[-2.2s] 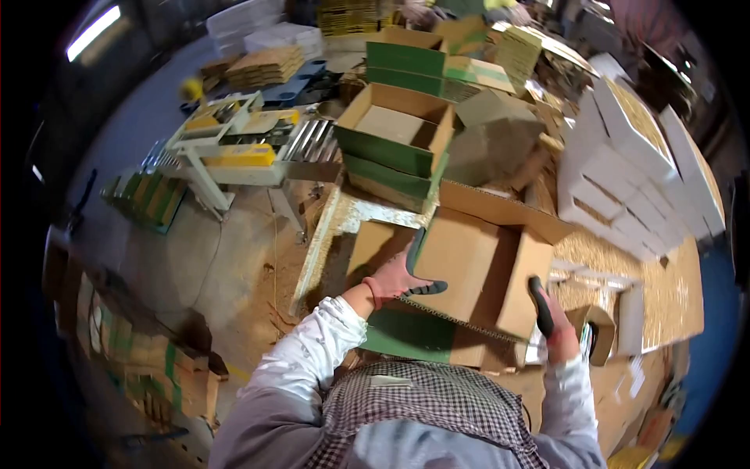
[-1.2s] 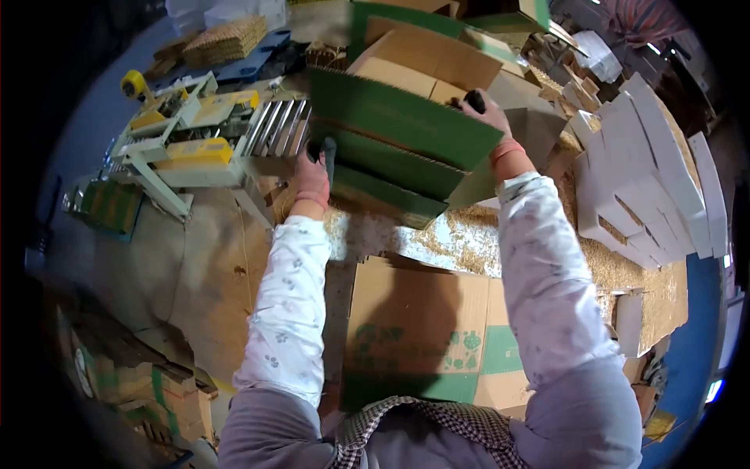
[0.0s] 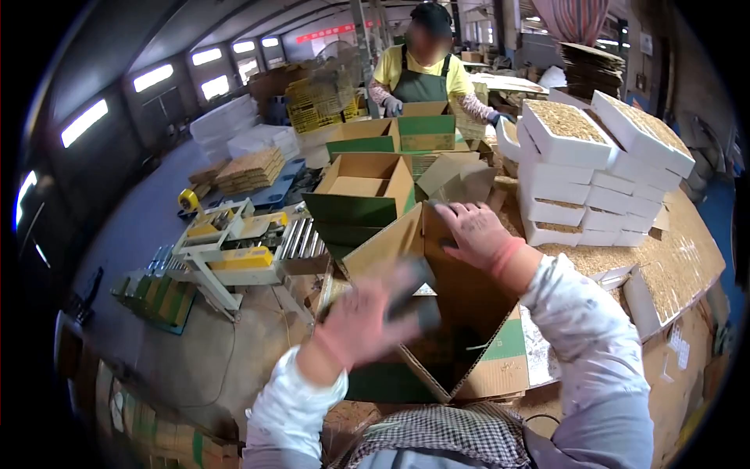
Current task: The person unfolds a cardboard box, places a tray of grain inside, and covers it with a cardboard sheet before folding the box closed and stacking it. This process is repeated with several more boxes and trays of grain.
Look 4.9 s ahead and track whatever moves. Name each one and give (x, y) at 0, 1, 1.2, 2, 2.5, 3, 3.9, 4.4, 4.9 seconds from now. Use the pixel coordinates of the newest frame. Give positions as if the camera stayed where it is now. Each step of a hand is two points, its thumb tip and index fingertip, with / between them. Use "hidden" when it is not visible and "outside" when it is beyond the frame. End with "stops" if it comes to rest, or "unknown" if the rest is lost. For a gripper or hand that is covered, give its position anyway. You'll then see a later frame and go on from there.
green and brown cardboard box: (428, 299) (465, 309) (445, 299) (455, 314) (467, 334) (458, 325) (455, 309) stops
left hand: (432, 319)/(421, 279) (392, 268)/(395, 256) (363, 293)/(371, 276) (411, 305)/(413, 279) (420, 325)/(433, 298) (419, 337)/(434, 312) (526, 438)/(529, 402) (497, 444)/(517, 433) (410, 438)/(429, 427)
right hand: (450, 248)/(446, 206) (529, 302)/(524, 297) (501, 347)/(504, 319) outside (601, 435)/(606, 428) (574, 413)/(568, 400) (600, 445)/(596, 440) outside/(543, 458) (566, 451)/(551, 445)

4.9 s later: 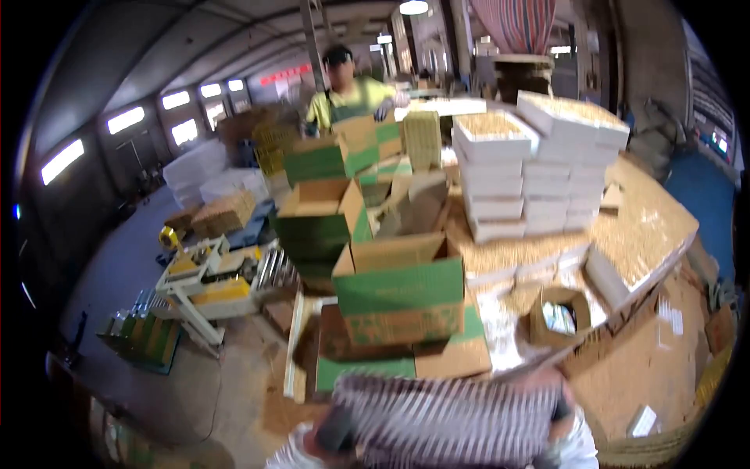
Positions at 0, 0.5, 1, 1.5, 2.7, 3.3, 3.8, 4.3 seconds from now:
green and brown cardboard box: (401, 291) (401, 291) (401, 291) (401, 291) (401, 291) (401, 291) (385, 311) (384, 308)
left hand: (359, 391)/(378, 383) outside/(386, 464) outside outside (433, 427)/(449, 406) (339, 272)/(329, 252) (344, 309)/(330, 281) (337, 313)/(327, 287)
right hand: (526, 392)/(509, 390) (478, 446)/(469, 442) (469, 466)/(459, 460) (493, 460)/(461, 458) (543, 437)/(543, 394) (488, 409)/(485, 382) (435, 298)/(450, 280) (485, 128)/(495, 146)

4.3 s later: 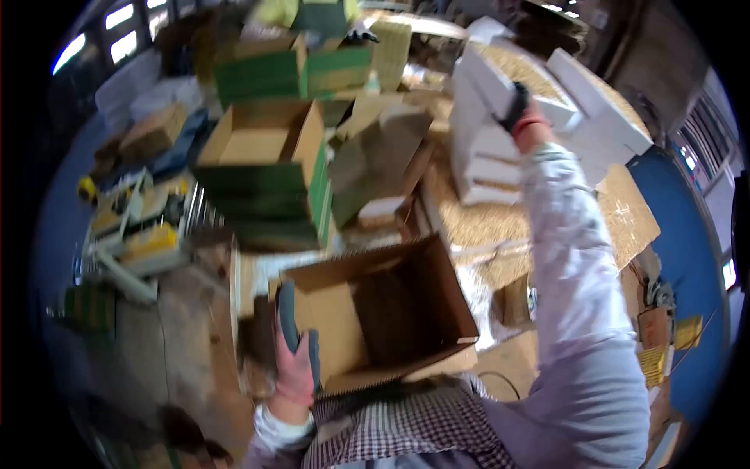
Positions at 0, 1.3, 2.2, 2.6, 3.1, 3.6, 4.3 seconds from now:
green and brown cardboard box: (375, 314) (375, 288) (375, 288) (375, 288) (375, 288) (378, 290) (249, 138)
white foam tray of grain: (516, 82) (377, 295) (381, 296) (381, 296) hidden hidden hidden
cardboard sheet: hidden hidden (417, 113) (413, 271) (383, 304) stops
left hand: (316, 337)/(295, 294) (401, 116)/(376, 82) (389, 111)/(375, 101) (343, 326)/(349, 323) (286, 364)/(277, 300) (340, 329)/(302, 285) (215, 196)/(203, 183)
right hand: (528, 81)/(522, 101) (443, 296)/(450, 293) (551, 291)/(553, 288) (544, 228)/(540, 207) (477, 244)/(488, 227) (450, 289)/(444, 274) (296, 115)/(318, 110)

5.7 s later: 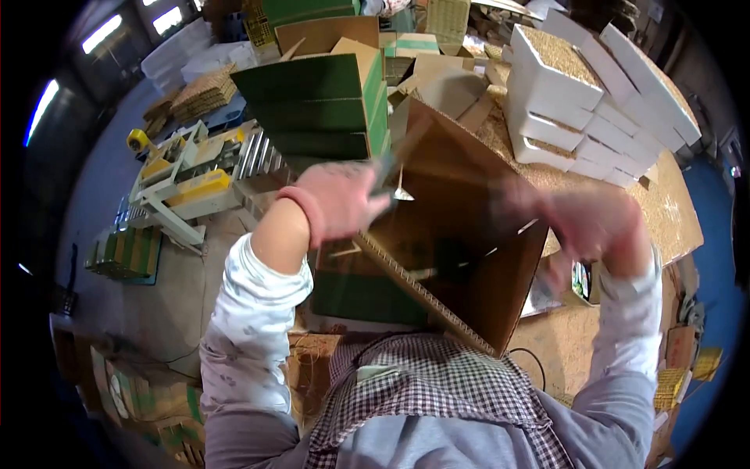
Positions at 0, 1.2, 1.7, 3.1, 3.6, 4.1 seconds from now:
green and brown cardboard box: (451, 229) (413, 238) (429, 237) (455, 235) stops
white foam tray of grain: (557, 68) (557, 68) (555, 64) (436, 243) (450, 238) (450, 238)
left hand: (385, 202)/(377, 164) (339, 223)/(354, 209) (391, 240)/(385, 193) (396, 88)/(395, 74) (421, 131)/(412, 122) (420, 79)/(418, 62)
right hand: (543, 271)/(492, 224) (493, 278)/(497, 255) (553, 59)/(554, 82) (505, 252)/(507, 244) (587, 266)/(597, 263) (606, 235)/(614, 235)

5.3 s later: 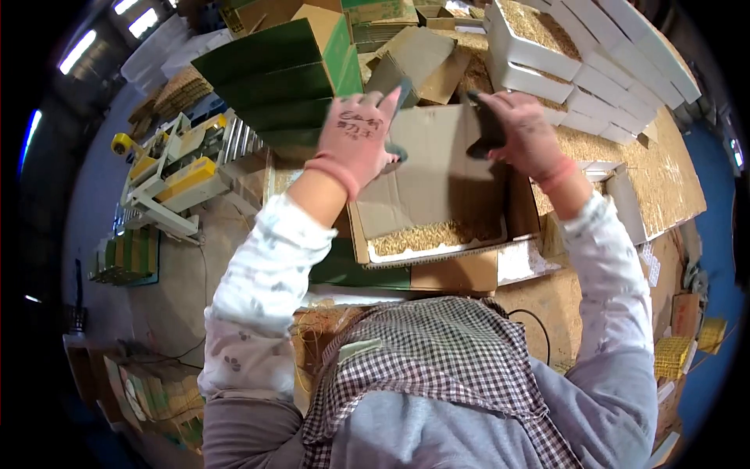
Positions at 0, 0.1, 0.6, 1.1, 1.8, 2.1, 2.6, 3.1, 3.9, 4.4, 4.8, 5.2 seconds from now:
green and brown cardboard box: (443, 205) (443, 205) (437, 186) (441, 111) (271, 23) (261, 18) (257, 13) stops
green and brown cardboard box: (404, 273) (404, 273) (404, 273) (404, 273) (404, 273) (404, 273) (403, 238) (384, 207) (427, 184) (396, 173) (405, 199) (411, 196)
white foam tray of grain: (536, 38) (536, 38) (536, 38) (536, 38) (536, 38) (536, 38) (536, 38) (536, 38) (536, 38) (536, 38) (529, 33) (514, 46)
cardboard sheet: (434, 170) (457, 127) (431, 194) (431, 194) hidden hidden hidden hidden hidden hidden hidden hidden
small printed packet: (472, 162) (437, 161) hidden hidden hidden hidden hidden hidden hidden hidden hidden hidden
left hand: (391, 158)/(395, 96) (384, 154)/(398, 102) (356, 214)/(333, 157) (301, 131)/(302, 104) (218, 93)/(221, 82) (356, 101)/(342, 75) (411, 191)/(397, 157) (426, 276)/(423, 261) (394, 132)/(370, 119) (256, 208)/(279, 179) (329, 220)/(316, 177) (335, 193)/(324, 158)
right hand: (495, 147)/(485, 98) (530, 135)/(523, 98) (515, 190)/(512, 172) (528, 137)/(509, 130) outside outside (646, 294)/(692, 221) (469, 145)/(458, 109) (488, 109)/(491, 75) (494, 192)/(496, 165) (524, 26)/(533, 57) (562, 69)/(549, 69)

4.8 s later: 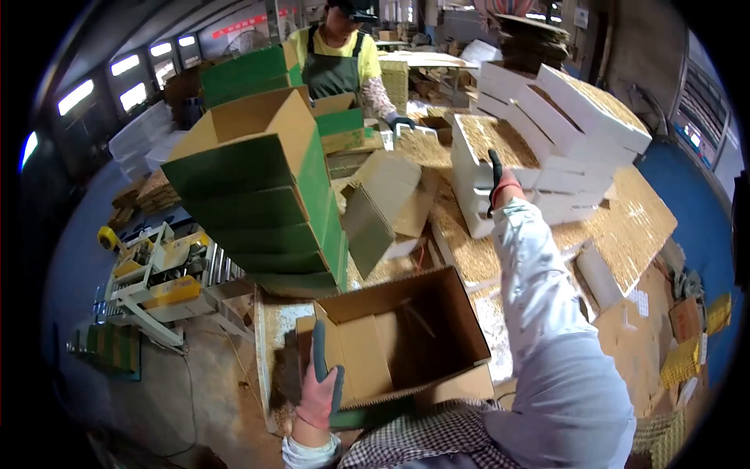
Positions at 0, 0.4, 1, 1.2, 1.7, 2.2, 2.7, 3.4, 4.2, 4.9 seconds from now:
green and brown cardboard box: (398, 338) (408, 336) (433, 362) (424, 320) (407, 327) (407, 327) (407, 327) (410, 316) (306, 39) (225, 108)
white foam tray of grain: (495, 150) (483, 177) (407, 302) (417, 322) (397, 330) (397, 330) (397, 330) hidden hidden hidden
cardboard sheet: hidden hidden hidden hidden hidden (371, 232) (400, 196) (407, 331) hidden hidden
small printed packet: hidden hidden hidden hidden hidden (560, 312) (440, 321) hidden hidden hidden
left hand: (339, 372)/(322, 335) (343, 352)/(327, 318) (323, 328)/(335, 310) (340, 332)/(315, 308) (400, 186)/(383, 178) (371, 217)/(359, 205) (375, 255)/(376, 221) (330, 363)/(307, 303) (192, 186)/(186, 173) (402, 284)/(392, 265)
right hand: (492, 149)/(500, 175) (531, 197)/(519, 199) (489, 327)/(486, 321) (483, 332)/(479, 322) (476, 317)/(481, 302) (563, 310)/(571, 307) (474, 308)/(483, 278) (490, 312)/(484, 295) (388, 33)/(368, 31) (298, 81)/(296, 80)

